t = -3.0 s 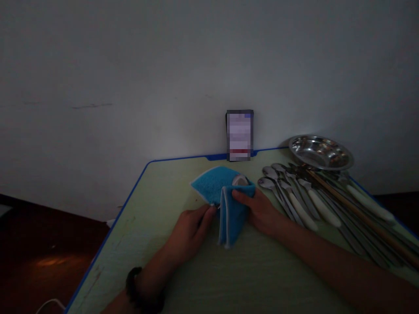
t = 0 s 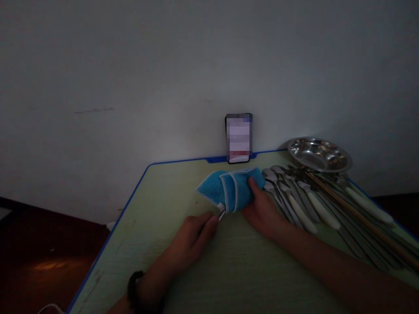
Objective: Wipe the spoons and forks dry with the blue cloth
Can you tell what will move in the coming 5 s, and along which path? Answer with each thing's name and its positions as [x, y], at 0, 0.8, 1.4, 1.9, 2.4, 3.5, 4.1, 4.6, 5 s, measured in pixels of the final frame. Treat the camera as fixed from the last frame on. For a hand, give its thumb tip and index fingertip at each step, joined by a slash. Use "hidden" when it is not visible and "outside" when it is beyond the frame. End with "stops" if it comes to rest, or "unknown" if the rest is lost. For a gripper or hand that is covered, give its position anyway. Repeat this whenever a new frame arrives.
blue cloth with white trim: [230, 189] [231, 188] [226, 192] [227, 225] [219, 236] [223, 244] [226, 234] [233, 186] [232, 189]
metal spoon: [221, 215] [219, 214] [226, 221] [230, 214] [213, 210] [225, 223] [237, 232] [226, 212] [223, 215]
left hand: [218, 220]/[212, 238] [213, 225]/[213, 219] [225, 234]/[222, 227] [188, 195]/[198, 202] [189, 193]/[193, 204] [200, 202]/[208, 191] [214, 220]/[221, 208] [224, 228]/[223, 219] [217, 234]/[212, 239]
right hand: [249, 177]/[241, 175] [248, 178]/[241, 175] [239, 184]/[234, 181] [228, 206]/[225, 207] [218, 219]/[219, 222] [218, 221]/[223, 229] [226, 208]/[224, 216] [247, 177]/[241, 174] [246, 178]/[239, 175]

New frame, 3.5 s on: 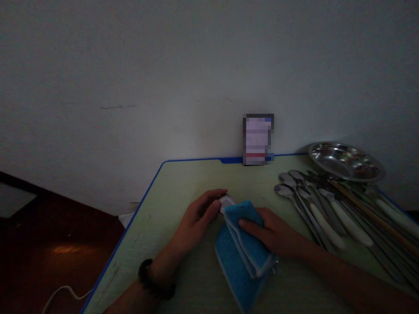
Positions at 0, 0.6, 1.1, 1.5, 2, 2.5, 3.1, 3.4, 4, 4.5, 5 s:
blue cloth with white trim: [244, 249] [246, 238] [251, 188] [249, 191] [251, 197] [251, 195] [250, 198] [250, 196] [249, 195] [248, 199] [249, 194]
metal spoon: [245, 227] [258, 238] [244, 215] [241, 218] [237, 215] [236, 217] [237, 219] [237, 218] [239, 216] stops
left hand: [220, 202]/[226, 191] [234, 222]/[240, 210] [243, 232]/[240, 222] [235, 236]/[230, 242] [235, 224]/[228, 238] [234, 224]/[225, 240] [236, 227]/[226, 241] [236, 226]/[227, 242] [237, 227]/[227, 243] [236, 225]/[227, 241] [235, 226]/[224, 240]
right hand: [239, 223]/[241, 232] [247, 211]/[243, 218] [266, 180]/[259, 176] [266, 181]/[258, 177] [258, 187]/[255, 184] [259, 186]/[254, 184] [260, 185]/[256, 182] [260, 184]/[255, 183] [261, 183]/[255, 182] [256, 189]/[253, 185] [263, 181]/[255, 181]

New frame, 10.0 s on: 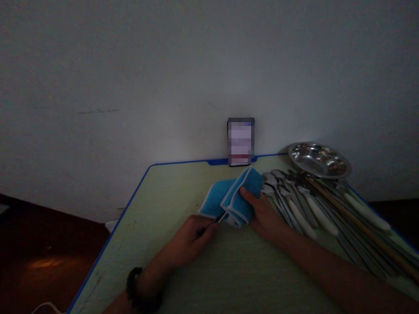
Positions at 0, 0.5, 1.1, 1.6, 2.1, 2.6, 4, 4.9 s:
blue cloth with white trim: [234, 198] [251, 141] [250, 142] [259, 150] [240, 159] [243, 166] [260, 193] [255, 165]
metal spoon: [221, 217] [229, 161] [233, 169] [236, 178] [237, 172] [226, 173] [229, 181] [232, 173]
left hand: [219, 226]/[208, 243] [219, 175]/[224, 192] [224, 181]/[217, 198] [222, 188]/[219, 205] [234, 179]/[231, 199] [220, 191]/[208, 213] [224, 181]/[216, 199] [220, 167]/[216, 193]
right hand: [242, 186]/[238, 183] [272, 122]/[259, 129] [265, 131]/[255, 130] [266, 131]/[250, 135] [258, 140]/[249, 153] [251, 140]/[241, 149] [249, 187]/[246, 179] [248, 153]/[254, 160]

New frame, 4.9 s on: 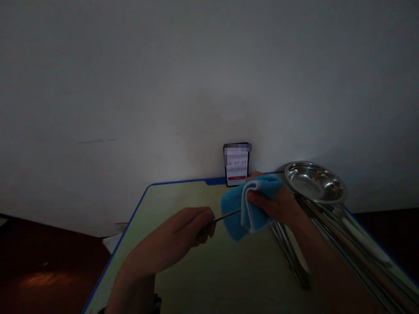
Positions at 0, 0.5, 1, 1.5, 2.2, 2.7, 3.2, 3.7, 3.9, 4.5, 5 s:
blue cloth with white trim: [249, 206] [235, 188] [243, 227] [251, 247] [253, 231] [256, 243] [250, 224] [251, 231] [249, 226] [248, 219] [245, 235]
metal spoon: [227, 215] [223, 207] [222, 220] [214, 221] [230, 221] [225, 223] [221, 217] [220, 221] [221, 218] [217, 217] [216, 219]
left hand: [214, 211]/[210, 239] [217, 217]/[209, 228] [217, 230]/[212, 242] [207, 225]/[204, 236] [224, 228]/[218, 244] [220, 228]/[216, 242] [215, 227]/[210, 241] [217, 228]/[211, 243] [216, 226]/[212, 242] [208, 228]/[210, 234] [209, 228]/[210, 236]
right hand: [242, 195]/[248, 198] [240, 177]/[235, 180] [243, 224]/[235, 213] [226, 216]/[241, 223] [256, 224]/[247, 214] [237, 228]/[248, 225] [252, 218]/[243, 211] [244, 217]/[246, 216] [245, 212]/[243, 214] [254, 216]/[234, 191] [239, 221]/[227, 198]

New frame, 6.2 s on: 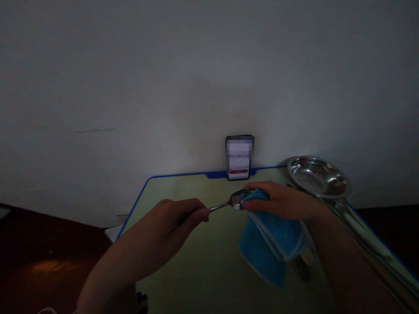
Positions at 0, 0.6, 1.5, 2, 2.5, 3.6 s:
blue cloth with white trim: [271, 236] [254, 229] [261, 238] [252, 220] [248, 218] [254, 216]
metal spoon: [218, 207] [220, 208] [224, 210] [222, 205] [224, 206] [227, 205]
left hand: [208, 216]/[209, 223] [214, 215]/[209, 231] [217, 216]/[214, 228] [216, 213]/[213, 226] [219, 215]/[213, 231] [204, 218]/[204, 228]
right hand: [244, 206]/[240, 202] [239, 208]/[235, 202] [248, 208]/[236, 202] [244, 204]/[237, 189] [240, 205]/[235, 188] [248, 201]/[243, 183]

